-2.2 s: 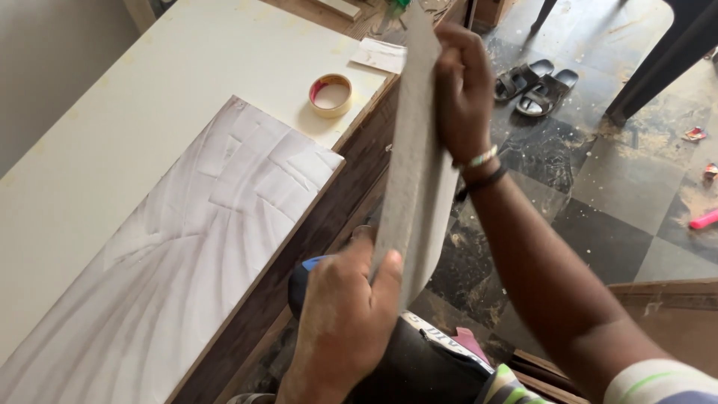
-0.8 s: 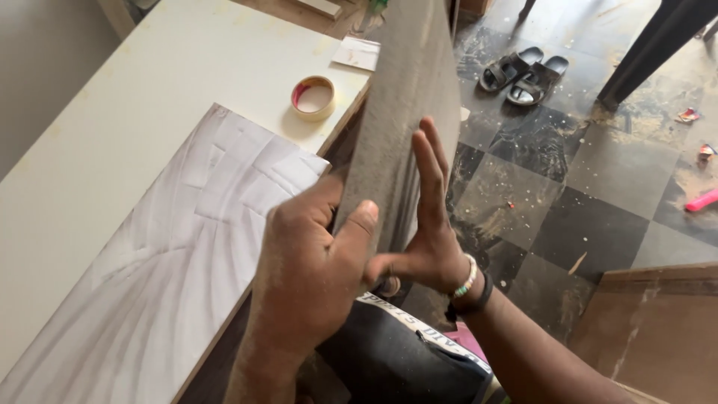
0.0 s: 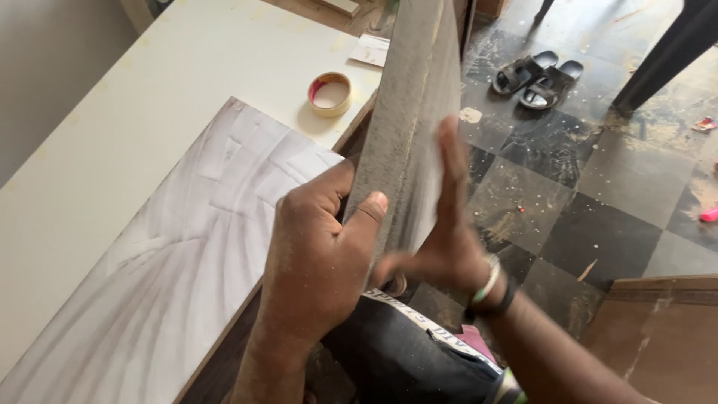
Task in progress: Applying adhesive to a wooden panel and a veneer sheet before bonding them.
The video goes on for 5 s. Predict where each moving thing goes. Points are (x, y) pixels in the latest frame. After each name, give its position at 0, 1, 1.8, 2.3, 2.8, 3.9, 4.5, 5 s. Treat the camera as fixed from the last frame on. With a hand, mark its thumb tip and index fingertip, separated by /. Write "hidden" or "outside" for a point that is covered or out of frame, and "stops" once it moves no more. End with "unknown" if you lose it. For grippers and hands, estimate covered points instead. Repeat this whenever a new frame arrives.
veneer sheet with white face and grey back: (408, 140) (392, 177) (392, 230) (389, 241) (387, 243) (379, 247) (357, 233) (358, 235)
left hand: (377, 192)/(388, 194) (369, 249)/(374, 241) (351, 235)/(342, 179) (353, 247)/(352, 203) (354, 250)/(350, 203) (342, 245)/(346, 203) (337, 235)/(345, 203) (334, 231)/(343, 214)
right hand: (376, 268)/(458, 133) (395, 183)/(461, 83) (389, 159)/(403, 134) (401, 141)/(403, 138) (401, 139)/(398, 133) (382, 173)/(398, 138) (361, 248)/(430, 120) (356, 245)/(428, 140)

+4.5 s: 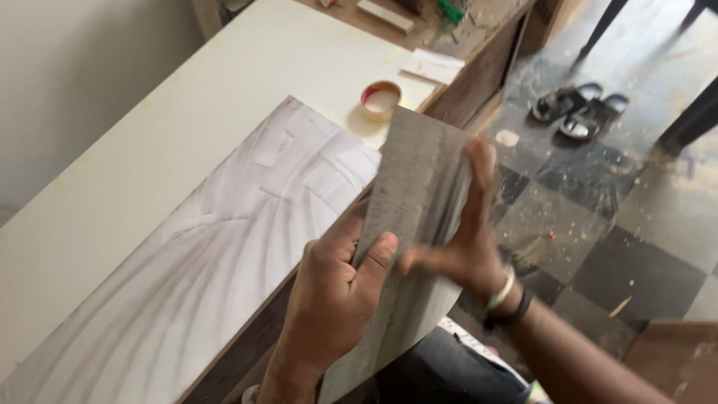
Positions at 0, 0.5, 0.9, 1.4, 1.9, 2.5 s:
veneer sheet with white face and grey back: (404, 236) (402, 239) (403, 242) (402, 233) (410, 228) (466, 127)
left hand: (389, 234)/(397, 206) (383, 231)/(390, 217) (385, 233)/(391, 202) (384, 222)/(390, 221) (347, 258)/(348, 205) (50, 398)/(137, 277)
right hand: (402, 252)/(486, 137) (397, 249)/(480, 156) (383, 316)/(452, 210) (400, 244)/(443, 178) (489, 149)/(492, 116) (569, 71)/(569, 79)

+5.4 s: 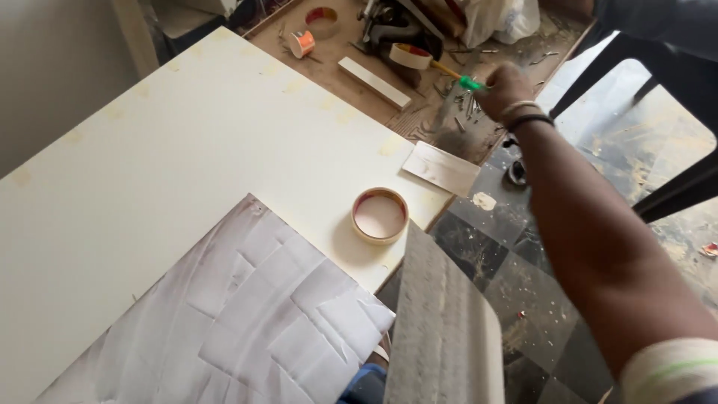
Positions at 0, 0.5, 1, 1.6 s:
green-handled screwdriver with yellow shaft: (464, 81) (558, 245) outside outside
right hand: (472, 95)/(488, 105) (569, 249)/(532, 253) outside outside

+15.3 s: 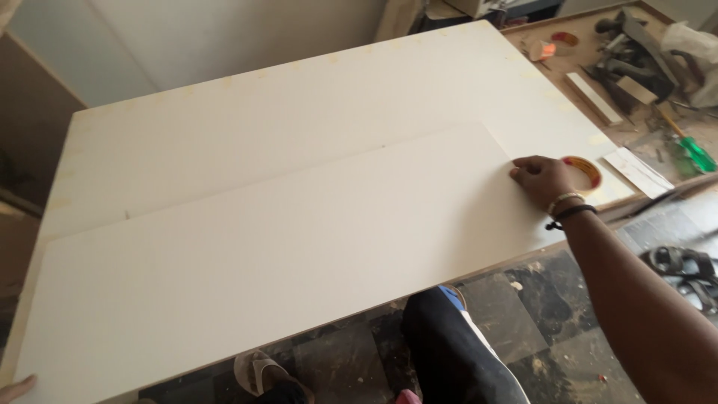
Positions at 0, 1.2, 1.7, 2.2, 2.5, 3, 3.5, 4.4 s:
veneer sheet with white face and grey back: (286, 258) (287, 250) (261, 258) (307, 255) (286, 244) (283, 255) stops
right hand: (513, 171)/(516, 165) (543, 241)/(561, 212) (522, 236)/(530, 225) (503, 217)/(505, 189) (345, 261)/(345, 221) (455, 166)/(480, 138) (334, 289)/(341, 243) (454, 217)/(471, 181)

